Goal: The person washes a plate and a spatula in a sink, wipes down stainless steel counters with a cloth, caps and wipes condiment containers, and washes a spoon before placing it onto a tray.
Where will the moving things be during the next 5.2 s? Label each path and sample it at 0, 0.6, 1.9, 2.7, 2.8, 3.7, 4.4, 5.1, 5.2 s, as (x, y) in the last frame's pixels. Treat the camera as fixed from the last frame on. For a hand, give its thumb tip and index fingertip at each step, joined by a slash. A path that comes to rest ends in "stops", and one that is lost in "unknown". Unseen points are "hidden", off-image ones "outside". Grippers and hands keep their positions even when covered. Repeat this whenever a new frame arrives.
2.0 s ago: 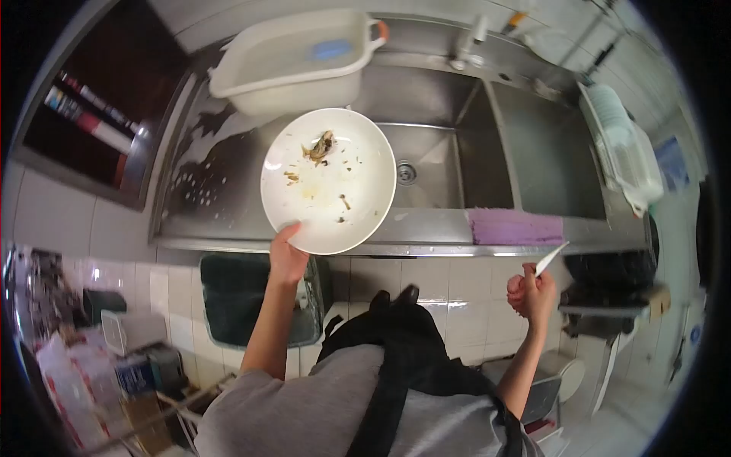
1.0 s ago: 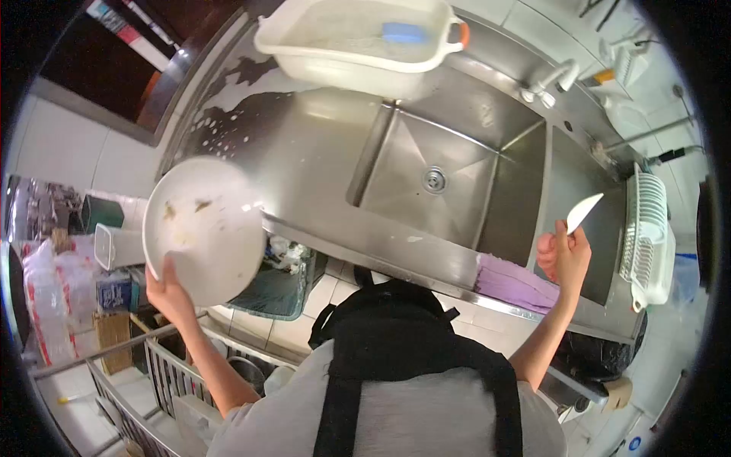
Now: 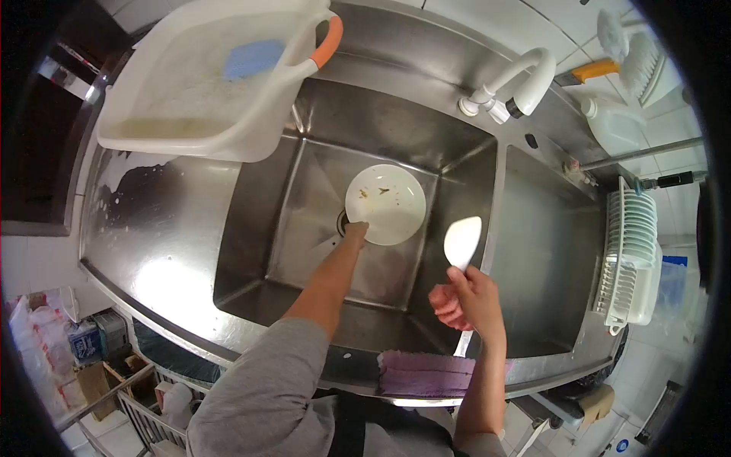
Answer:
white plastic rice spatula: (463, 257) (177, 233) (309, 246) (312, 238) (307, 225) (395, 191) (420, 171) (409, 172) (407, 177)
pink cleaning cloth: (447, 305) (256, 252) (189, 231) stops
blue sponge with green scourer: (254, 58) (254, 58) (348, 208) (348, 200) (338, 208) (194, 43) stops
left hand: (372, 221)/(365, 221) (161, 259)/(175, 248) (276, 266)/(290, 273) (273, 273)/(283, 254) (272, 260)/(280, 243) (387, 211)/(394, 201) (420, 190)/(423, 178) (409, 191)/(411, 179) (408, 195)/(408, 184)
right hand: (454, 270)/(455, 286) (194, 261)/(207, 232) (317, 215)/(322, 205) (351, 179)/(324, 187) (337, 186)/(316, 192) (479, 106)/(480, 92) (477, 116)/(491, 103) (473, 121)/(466, 125) (448, 139)/(437, 136)

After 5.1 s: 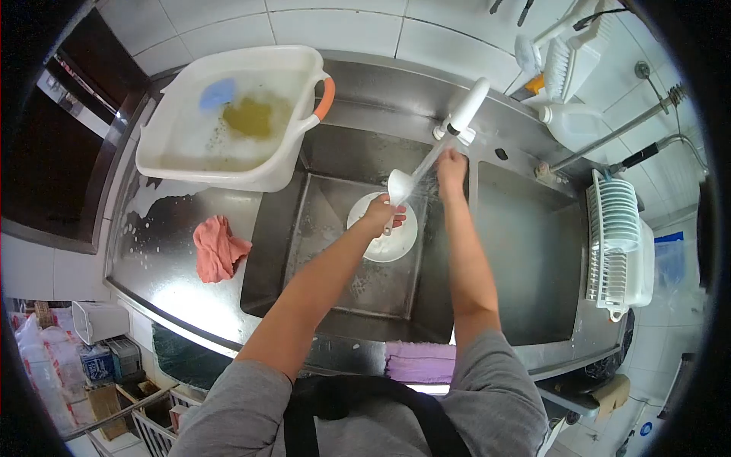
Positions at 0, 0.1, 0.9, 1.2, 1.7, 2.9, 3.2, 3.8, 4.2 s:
white plastic rice spatula: (397, 194) (396, 199) (405, 188) (394, 193) (392, 208) (457, 177) (372, 185) (200, 260) (200, 260)
pink cleaning cloth: (218, 248) (218, 248) (218, 248) (222, 247) (251, 261) (410, 204) (397, 227) (400, 192) (407, 189)
left hand: (397, 209)/(398, 199) (396, 212)/(396, 204) (366, 198)/(368, 184) (221, 236)/(209, 223) (238, 250)/(237, 244) (421, 186)/(427, 187) (400, 204)/(400, 213) (409, 178)/(409, 181) (406, 159)/(411, 156)
right hand: (442, 146)/(438, 149) (424, 163)/(416, 162) (404, 174)/(409, 167) (400, 175)/(399, 173) (400, 191)/(397, 180) (462, 149)/(463, 150) (382, 172)/(386, 161) (414, 164)/(414, 155) (423, 191)/(420, 183)

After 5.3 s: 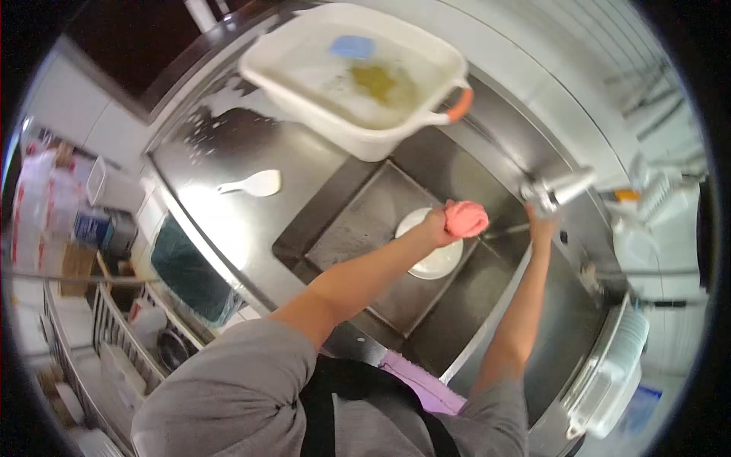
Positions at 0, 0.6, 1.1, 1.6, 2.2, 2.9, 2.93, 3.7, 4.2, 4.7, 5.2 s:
white plastic rice spatula: (255, 184) (255, 184) (255, 184) (250, 181) (109, 199) (37, 195) (38, 192) (54, 117) (60, 97) (68, 75) (91, 52)
pink cleaning cloth: (465, 219) (363, 254) (382, 239) (151, 260) (123, 326) (113, 291) (113, 287) (88, 203) (85, 152) (91, 159) (103, 118)
left hand: (449, 201)/(467, 202) (377, 263)/(389, 258) (376, 252)/(378, 246) (158, 272)/(150, 268) (128, 328)/(123, 330) (115, 293)/(116, 292) (114, 289)/(115, 289) (89, 203)/(89, 207) (86, 153)/(86, 154) (93, 157)/(93, 158) (104, 120)/(106, 117)
right hand: (533, 197)/(543, 191) (361, 233)/(361, 223) (380, 219)/(383, 226) (242, 184)/(238, 168) (85, 195)/(93, 195) (23, 216)/(16, 216) (23, 212)/(17, 213) (41, 129)/(42, 127) (49, 104)/(50, 101) (60, 82)/(62, 79) (81, 54)/(85, 52)

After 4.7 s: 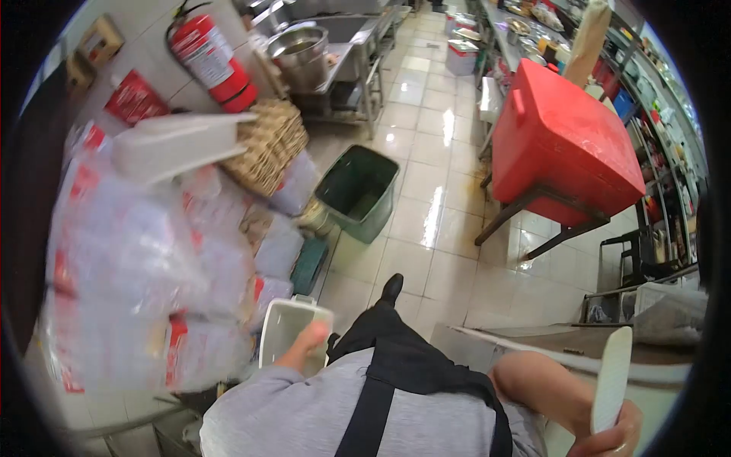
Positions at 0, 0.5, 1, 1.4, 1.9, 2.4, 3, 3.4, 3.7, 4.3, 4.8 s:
white plastic rice spatula: (610, 388) (636, 267) (613, 262) (600, 308) (643, 233) (627, 273) (637, 198) (638, 199) (638, 169) (632, 124) (622, 96)
pink cleaning cloth: (319, 331) (416, 222) (548, 214) (630, 243) (624, 208) (620, 178) (613, 156) (611, 140) (621, 116) (615, 93) (611, 79)
left hand: (324, 336)/(324, 335) (412, 240)/(420, 235) (548, 223)/(545, 218) (631, 248)/(631, 242) (626, 215)/(626, 210) (624, 184)/(621, 180) (618, 165)/(616, 162) (614, 145)/(612, 143) (623, 121)/(621, 120) (613, 111)/(611, 110) (614, 83)/(612, 82)
right hand: outside (677, 261)/(669, 257) (644, 229)/(641, 240) (614, 289)/(611, 297) (657, 232)/(658, 224) (633, 265)/(631, 268) (645, 195)/(644, 198) (644, 192)/(643, 195) (645, 186)/(645, 190) (639, 120)/(638, 122) (636, 137)/(636, 140)

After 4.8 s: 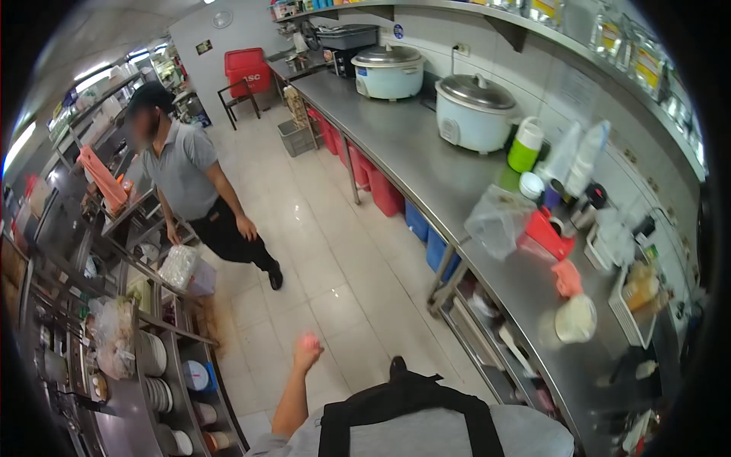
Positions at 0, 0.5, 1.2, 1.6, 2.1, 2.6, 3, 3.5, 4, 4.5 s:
white plastic rice spatula: (394, 289) (345, 200) (297, 126) (297, 100) (338, 30) (335, 29) (335, 29) (335, 29) hidden hidden
pink cleaning cloth: (310, 343) (289, 284) (273, 224) (268, 174) (266, 133) (283, 119) (317, 117) (356, 108) (429, 134) (440, 183)
left hand: (326, 348)/(318, 346) (308, 332)/(301, 332) (281, 211)/(277, 211) (266, 179)/(263, 183) (270, 120)/(265, 119) (282, 99)/(287, 104) (306, 92)/(309, 96) (334, 85)/(338, 83) (354, 94)/(355, 95) (445, 79)/(449, 80)
right hand: (467, 416)/(471, 418) (353, 197)/(358, 201) (300, 114)/(300, 117) (292, 87)/(292, 90) (319, 29)/(319, 32) (284, 86)/(287, 92) (307, 98)/(311, 99) (327, 96)/(333, 95) (409, 111)/(416, 111) (439, 163)/(448, 165)

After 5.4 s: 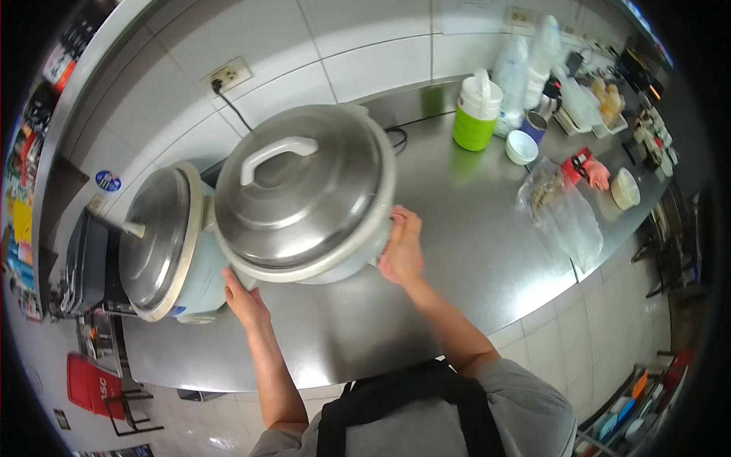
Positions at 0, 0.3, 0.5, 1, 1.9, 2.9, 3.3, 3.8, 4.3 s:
pink cleaning cloth: (394, 246) (381, 234) (393, 207) (562, 294) (515, 267) stops
smaller pale blue rice cooker: (304, 194) (297, 179) (300, 174) (303, 181) stops
clear plastic bag with food scraps: (560, 211) (560, 211) (560, 211) (560, 211) (561, 223) (534, 244) (532, 241) (534, 250) (608, 263)
left hand: (231, 271)/(234, 267) (246, 257)/(236, 249) (242, 245)/(235, 235) (281, 284)/(278, 282) (572, 233)/(561, 252) (531, 225)/(529, 246) (527, 225)/(532, 244) (514, 251)/(512, 246) (621, 266)/(636, 269)
right hand: (403, 219)/(397, 214) (384, 196)/(381, 189) (396, 177)/(399, 169) (562, 286)/(569, 279) (561, 271)/(564, 265) (550, 283)/(530, 289) (539, 285)/(526, 286) (545, 298)/(539, 295) (637, 256)/(644, 242)

